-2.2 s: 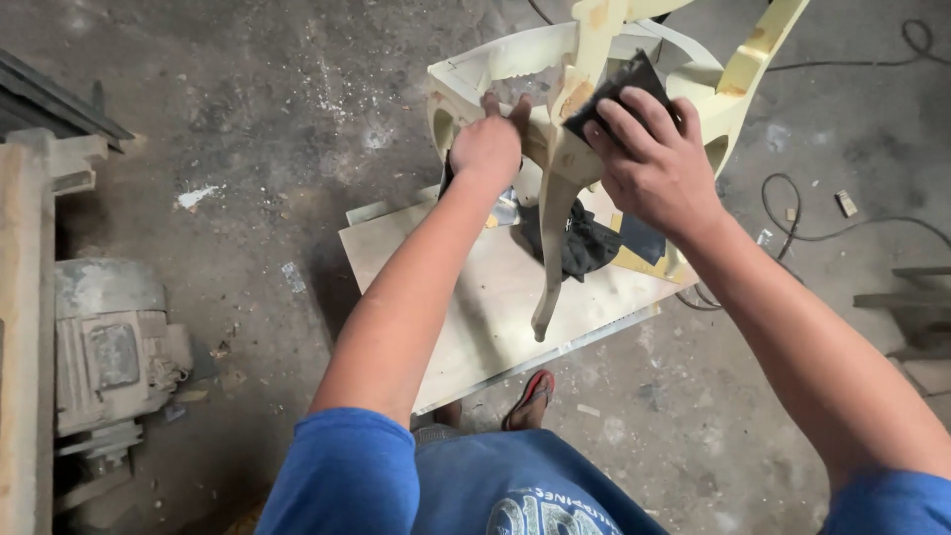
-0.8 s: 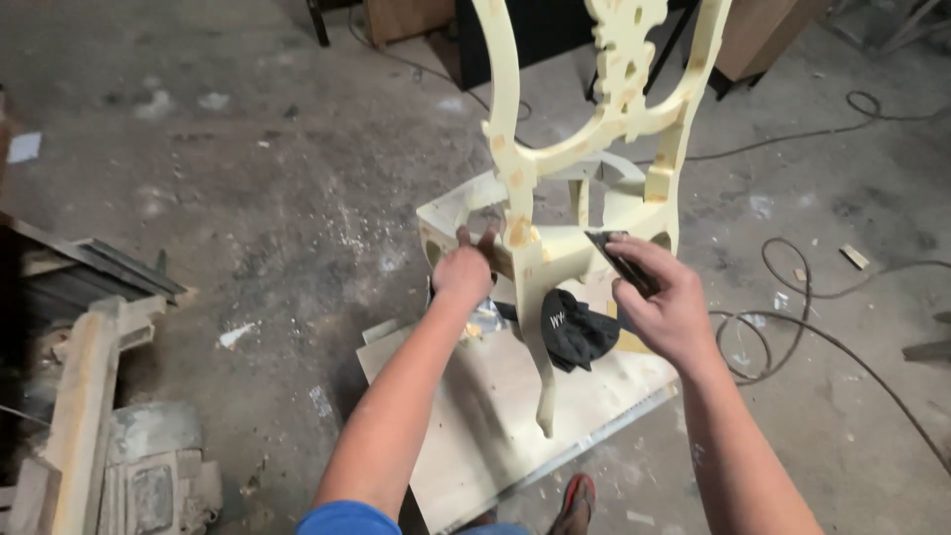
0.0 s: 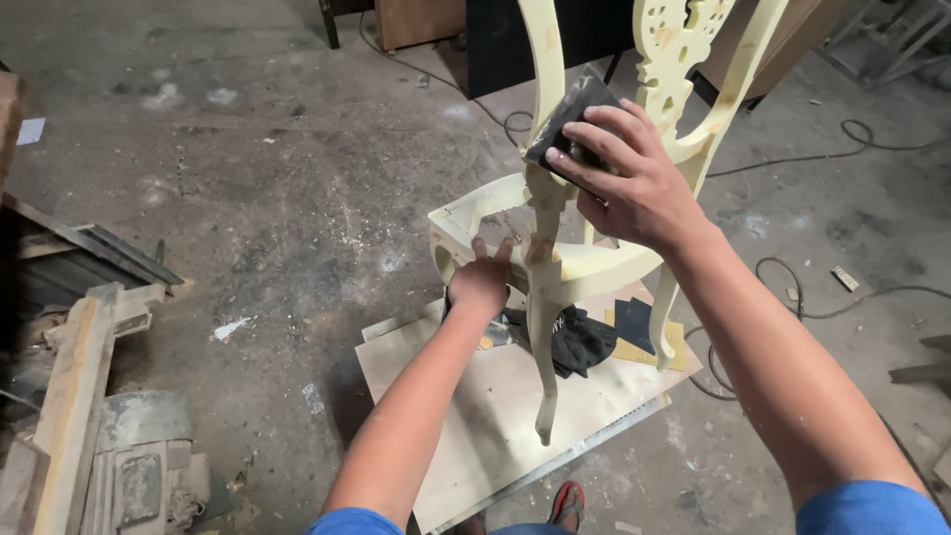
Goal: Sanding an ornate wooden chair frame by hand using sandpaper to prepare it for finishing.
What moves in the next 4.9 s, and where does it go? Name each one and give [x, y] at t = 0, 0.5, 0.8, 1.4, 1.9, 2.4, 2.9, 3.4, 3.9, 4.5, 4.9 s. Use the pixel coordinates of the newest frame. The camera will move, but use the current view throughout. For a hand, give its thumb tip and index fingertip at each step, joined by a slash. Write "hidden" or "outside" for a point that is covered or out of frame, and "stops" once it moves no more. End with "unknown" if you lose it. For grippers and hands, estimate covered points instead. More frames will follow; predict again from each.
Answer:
metal scraper with a putty-tipped corner: [576, 129] [597, 100] [591, 156] [603, 78] [607, 72] [619, 82] [647, 94] [768, 134] [773, 252] [754, 344] [763, 402]
left hand: [502, 285]/[505, 242] [484, 277]/[502, 233] [501, 282]/[503, 237] [502, 284]/[503, 239] [503, 282]/[501, 237] [503, 282]/[502, 237] [505, 285]/[503, 240] [500, 287]/[501, 241] [515, 298]/[492, 250] [486, 300]/[464, 280] [483, 304]/[468, 293]
right hand: [584, 180]/[551, 162] [581, 168]/[551, 135] [580, 207]/[545, 175] [611, 142]/[565, 107] [606, 139]/[562, 106] [615, 145]/[570, 110] [642, 164]/[603, 122] [766, 164]/[766, 120] [789, 246]/[787, 241] [758, 352]/[765, 356] [771, 408]/[764, 391]

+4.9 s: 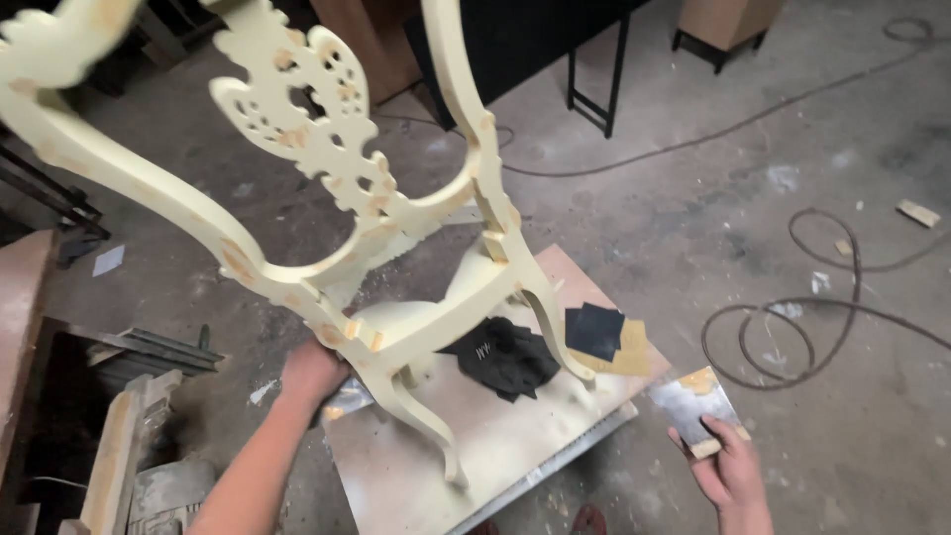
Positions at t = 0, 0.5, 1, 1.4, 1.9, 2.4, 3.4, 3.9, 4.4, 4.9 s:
cream ornate wooden chair frame: [379, 230] [379, 230] [379, 230] [379, 230] [379, 230] [378, 269] [360, 259] [379, 301] [421, 459] [421, 459]
metal scraper with a putty-tipped corner: [698, 412] [706, 457] [665, 435] [639, 420] [626, 398] [615, 400] [510, 374] [546, 394] [579, 444] [574, 440]
wide metal scraper with a lump of putty: [345, 398] [330, 380] [323, 372] [321, 367] [322, 362] [319, 368] [340, 383] [341, 443] [344, 470] [349, 491]
left hand: [349, 360]/[339, 351] [342, 339]/[329, 331] [333, 323]/[319, 318] [335, 314]/[330, 291] [338, 310]/[331, 286] [319, 315]/[312, 318] [349, 341]/[333, 308] [385, 400]/[355, 362] [401, 437]/[399, 398] [396, 443]/[396, 400]
right hand: [704, 418]/[702, 398] [714, 463]/[714, 459] [671, 443]/[668, 433] [647, 423]/[643, 413] [627, 401]/[624, 391] [614, 402]/[619, 394] [526, 357]/[507, 339] [570, 376]/[540, 361] [598, 434]/[573, 412] [565, 448]/[566, 418]

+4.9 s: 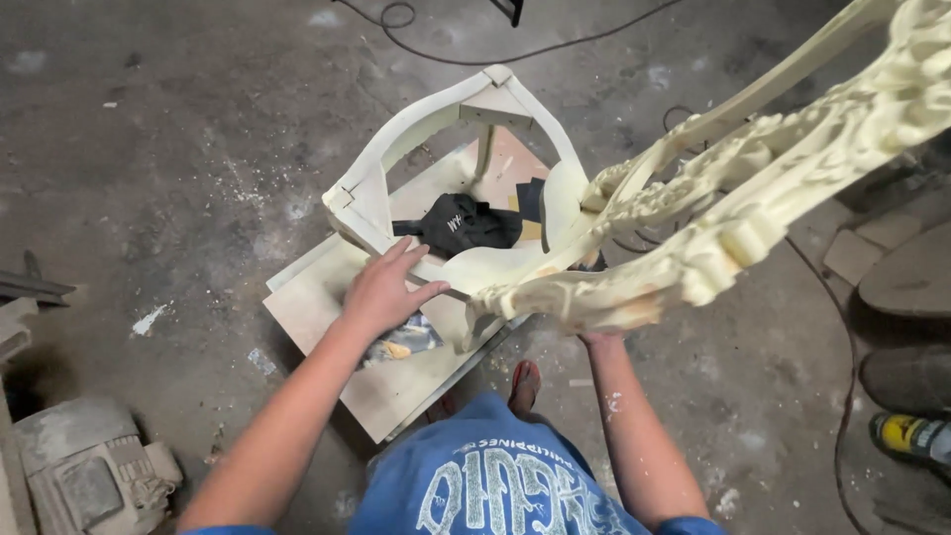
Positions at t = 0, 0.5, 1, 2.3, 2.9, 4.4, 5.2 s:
metal scraper with a putty-tipped corner: [591, 265] [638, 329] [718, 382] [743, 330] hidden [618, 224] [611, 254]
wide metal scraper with a lump of putty: [398, 339] [411, 364] [634, 353] [580, 385] [359, 415] [397, 224] [402, 223]
left hand: [445, 285]/[424, 253] [386, 337]/[413, 336] [608, 336]/[618, 326] [575, 389]/[570, 388] [351, 407]/[326, 367] [378, 191]/[383, 208] [380, 191]/[385, 207]
right hand: [587, 270]/[580, 249] [631, 321]/[640, 309] [711, 404]/[722, 360] [739, 339]/[725, 321] [611, 241]/[619, 229] [615, 242]/[597, 217] [618, 264]/[600, 243]

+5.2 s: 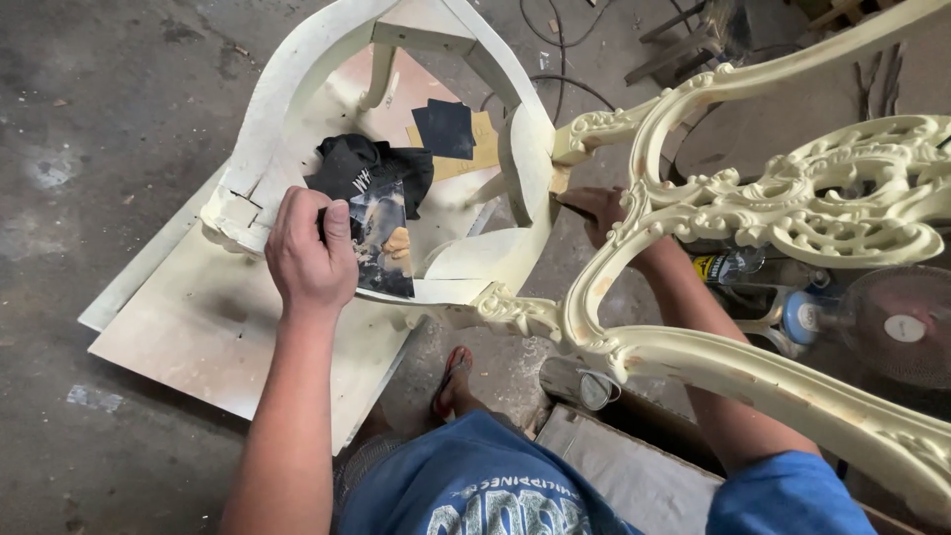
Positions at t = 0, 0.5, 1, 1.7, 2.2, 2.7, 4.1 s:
metal scraper with a putty-tipped corner: [575, 207] [577, 192] [579, 189] [576, 185] [563, 233] [550, 225] [569, 211]
right hand: [584, 217]/[561, 196] [570, 207]/[558, 168] [586, 201]/[563, 177] [585, 201]/[556, 177] [583, 252]/[549, 224] [551, 239]/[537, 227] [583, 231]/[550, 201]

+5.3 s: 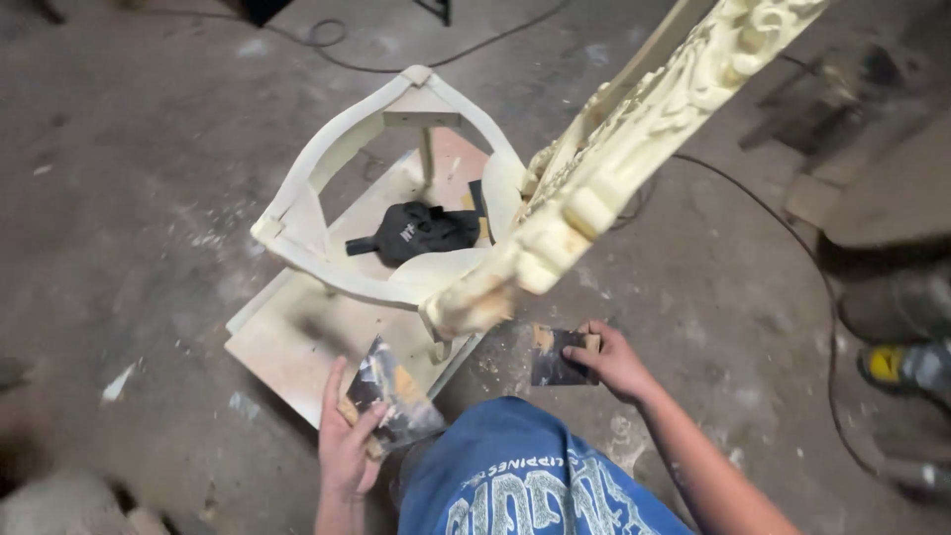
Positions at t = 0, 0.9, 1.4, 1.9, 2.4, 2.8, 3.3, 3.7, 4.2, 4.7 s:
metal scraper with a putty-tipped corner: [562, 357] [602, 375] [511, 279] [496, 292] [489, 292] [482, 297] [507, 287] [509, 294] hidden hidden
wide metal scraper with a lump of putty: [389, 398] [499, 401] [456, 425] [445, 394] [448, 393] [448, 394] [448, 395] [448, 396] [427, 404] [400, 408]
left hand: [385, 404]/[348, 358] [502, 433]/[527, 396] [407, 387]/[423, 392] [432, 355]/[402, 295] [432, 355]/[399, 295] [432, 355]/[399, 294] [434, 356]/[401, 295] [433, 356]/[399, 294] [423, 359]/[397, 293] [405, 362]/[396, 290]
right hand: [567, 350]/[581, 345] [612, 370]/[579, 344] [539, 285]/[498, 273] [514, 301]/[493, 302] [482, 293]/[474, 296] [478, 298]/[469, 298] [516, 292]/[492, 291] [513, 298]/[494, 292] [506, 274]/[517, 268] [522, 276]/[534, 267]

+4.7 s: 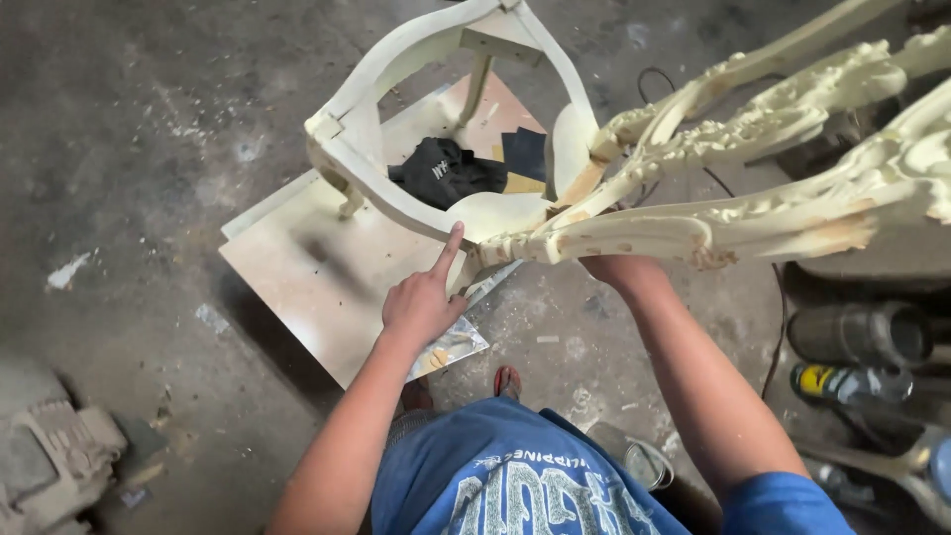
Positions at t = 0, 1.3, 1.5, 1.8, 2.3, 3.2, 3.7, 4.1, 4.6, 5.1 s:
metal scraper with a putty-tipped corner: hidden hidden hidden hidden hidden [554, 351] [562, 381] [562, 347] [568, 283] [538, 278]
wide metal scraper with a lump of putty: [446, 345] [432, 344] [431, 345] [428, 346] [425, 350] [492, 341] [510, 361] [501, 337] [409, 365] [310, 345]
left hand: [458, 300]/[460, 225] [450, 298]/[458, 223] [452, 300]/[459, 223] [448, 300]/[458, 225] [447, 302]/[456, 227] [468, 329]/[480, 328] [501, 345]/[509, 325] [507, 329]/[511, 324] [399, 351]/[399, 335] [275, 322]/[304, 314]
right hand: [565, 239]/[575, 232] [554, 292]/[560, 287] [558, 298]/[562, 292] [565, 305]/[566, 295] [563, 301]/[560, 285] [560, 397]/[564, 349] [556, 412]/[541, 383] [578, 407]/[544, 377] [558, 301]/[562, 278] [528, 295]/[536, 268]

